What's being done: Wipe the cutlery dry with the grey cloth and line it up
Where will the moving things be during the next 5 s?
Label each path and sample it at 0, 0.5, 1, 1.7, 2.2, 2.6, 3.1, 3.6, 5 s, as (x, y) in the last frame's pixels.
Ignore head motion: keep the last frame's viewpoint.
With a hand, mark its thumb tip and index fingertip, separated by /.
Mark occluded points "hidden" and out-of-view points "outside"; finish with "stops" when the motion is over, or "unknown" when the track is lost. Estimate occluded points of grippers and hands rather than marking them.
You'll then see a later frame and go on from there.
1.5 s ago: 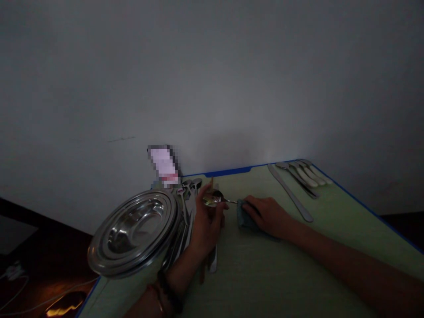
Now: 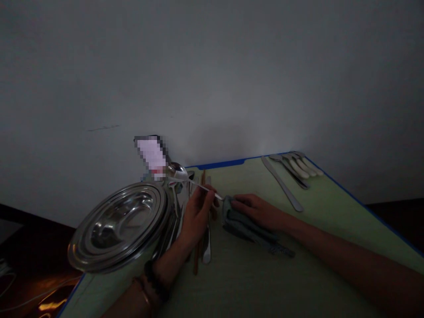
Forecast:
grey cloth: (250, 228) hidden hidden (242, 197) (238, 201) (238, 201) (237, 201) (237, 201) (244, 188)
long steel spoon: (203, 188) (196, 195) (231, 218) (229, 216) (228, 220) (227, 222) (227, 222) (228, 223) (236, 218)
left hand: (214, 192)/(213, 193) (199, 194)/(207, 206) (236, 217)/(230, 236) (234, 214)/(228, 233) (234, 223)/(229, 238) (233, 225)/(229, 238) (232, 224)/(225, 240) (233, 226)/(229, 239) (238, 230)/(232, 241)

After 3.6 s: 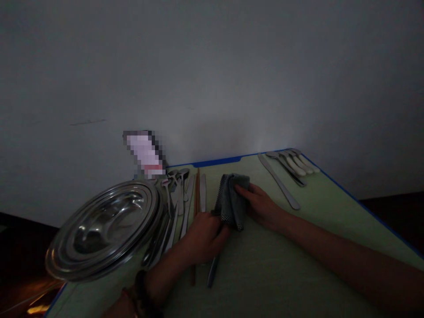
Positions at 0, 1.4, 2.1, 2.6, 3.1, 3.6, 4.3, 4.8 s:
grey cloth: (233, 201) (240, 186) (241, 183) (242, 187) (246, 184) (241, 187) (246, 182) (245, 186)
long steel spoon: (223, 223) (231, 218) (235, 215) (235, 218) (237, 217) (231, 217) (236, 212) (231, 211)
left hand: (228, 226)/(224, 240) (233, 231)/(226, 242) (235, 227)/(227, 238) (235, 237)/(228, 244) (234, 237)/(229, 245) (232, 231)/(228, 241) (234, 232)/(230, 237) (230, 219)/(220, 240)
right hand: (234, 185)/(231, 186) (245, 172)/(240, 174) (250, 170)/(248, 168) (246, 178)/(246, 171) (255, 166)/(248, 168) (245, 177)/(244, 170) (260, 163)/(247, 170) (245, 172)/(240, 174)

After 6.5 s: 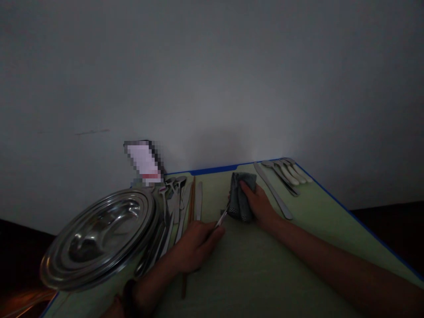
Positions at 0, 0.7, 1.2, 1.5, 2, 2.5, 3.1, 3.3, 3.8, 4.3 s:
grey cloth: (241, 196) (242, 194) (243, 192) (236, 204) (232, 217) (232, 217) (240, 190) (239, 196) stops
long steel spoon: (223, 218) (224, 220) (228, 221) (230, 203) (227, 196) (225, 192) (232, 219) (226, 218) (229, 223) (229, 222)
left hand: (224, 230)/(214, 247) (228, 241)/(213, 253) (225, 247)/(217, 257) (226, 235)/(216, 253) (228, 235)/(224, 235) (226, 230)/(221, 239) (224, 249)/(221, 252) (220, 243)/(228, 236) (222, 245)/(222, 247) (226, 240)/(221, 247)

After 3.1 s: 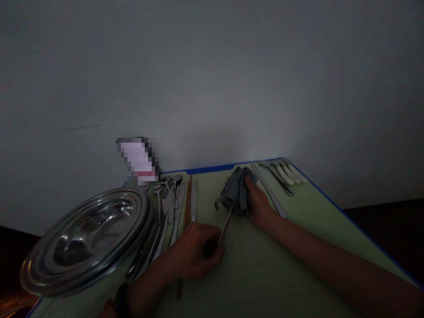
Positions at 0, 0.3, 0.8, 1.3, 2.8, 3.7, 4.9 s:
grey cloth: (237, 190) (235, 196) (238, 195) (238, 196) (236, 195) (233, 202) (235, 189)
long steel spoon: (228, 219) (222, 218) (225, 222) (225, 222) (223, 217) (224, 210) (227, 200)
left hand: (220, 249)/(217, 253) (216, 243)/(224, 236) (217, 246)/(218, 247) (222, 241)/(216, 247) (222, 230)/(218, 241) (219, 228)/(221, 231) (218, 225)/(222, 230)
right hand: (245, 175)/(237, 177) (235, 182)/(235, 179) (242, 178)/(238, 180) (239, 179)/(237, 180) (242, 176)/(234, 180) (234, 184)/(233, 190) (241, 169)/(234, 181)

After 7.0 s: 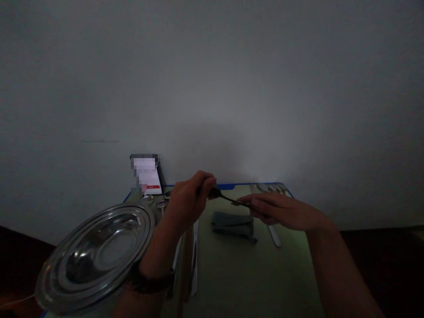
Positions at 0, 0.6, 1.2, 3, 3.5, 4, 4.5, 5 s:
long steel spoon: (233, 201) (286, 200) (283, 202) (276, 211) (268, 208) stops
left hand: (210, 178)/(211, 182) (228, 220)/(224, 219) stops
right hand: (255, 204)/(236, 202) (283, 196)/(282, 202) (278, 201)/(280, 201) (277, 207)/(280, 212) (268, 208)/(271, 205) (270, 207)/(273, 205) (270, 207)/(272, 206) (263, 201)/(268, 201)

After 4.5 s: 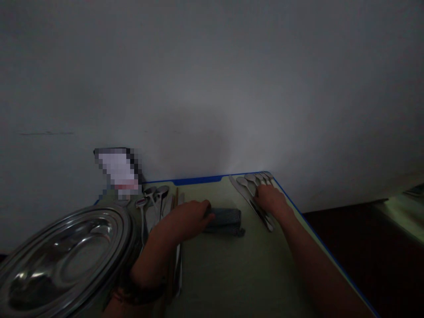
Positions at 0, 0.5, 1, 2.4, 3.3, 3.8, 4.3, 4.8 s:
grey cloth: (222, 221) (222, 221) (222, 221) (219, 231) (217, 229) (218, 221) (214, 205) (213, 219)
steel spoon: (158, 213) (158, 213) (158, 213) hidden (160, 213) (155, 217) (140, 218) (131, 198)
right hand: (256, 198)/(258, 196) (249, 192)/(254, 192) (246, 196)/(252, 195) (222, 222)/(225, 217) (221, 218)/(223, 211) (224, 225)/(223, 217) (214, 187)/(217, 186) (224, 196)/(221, 187)

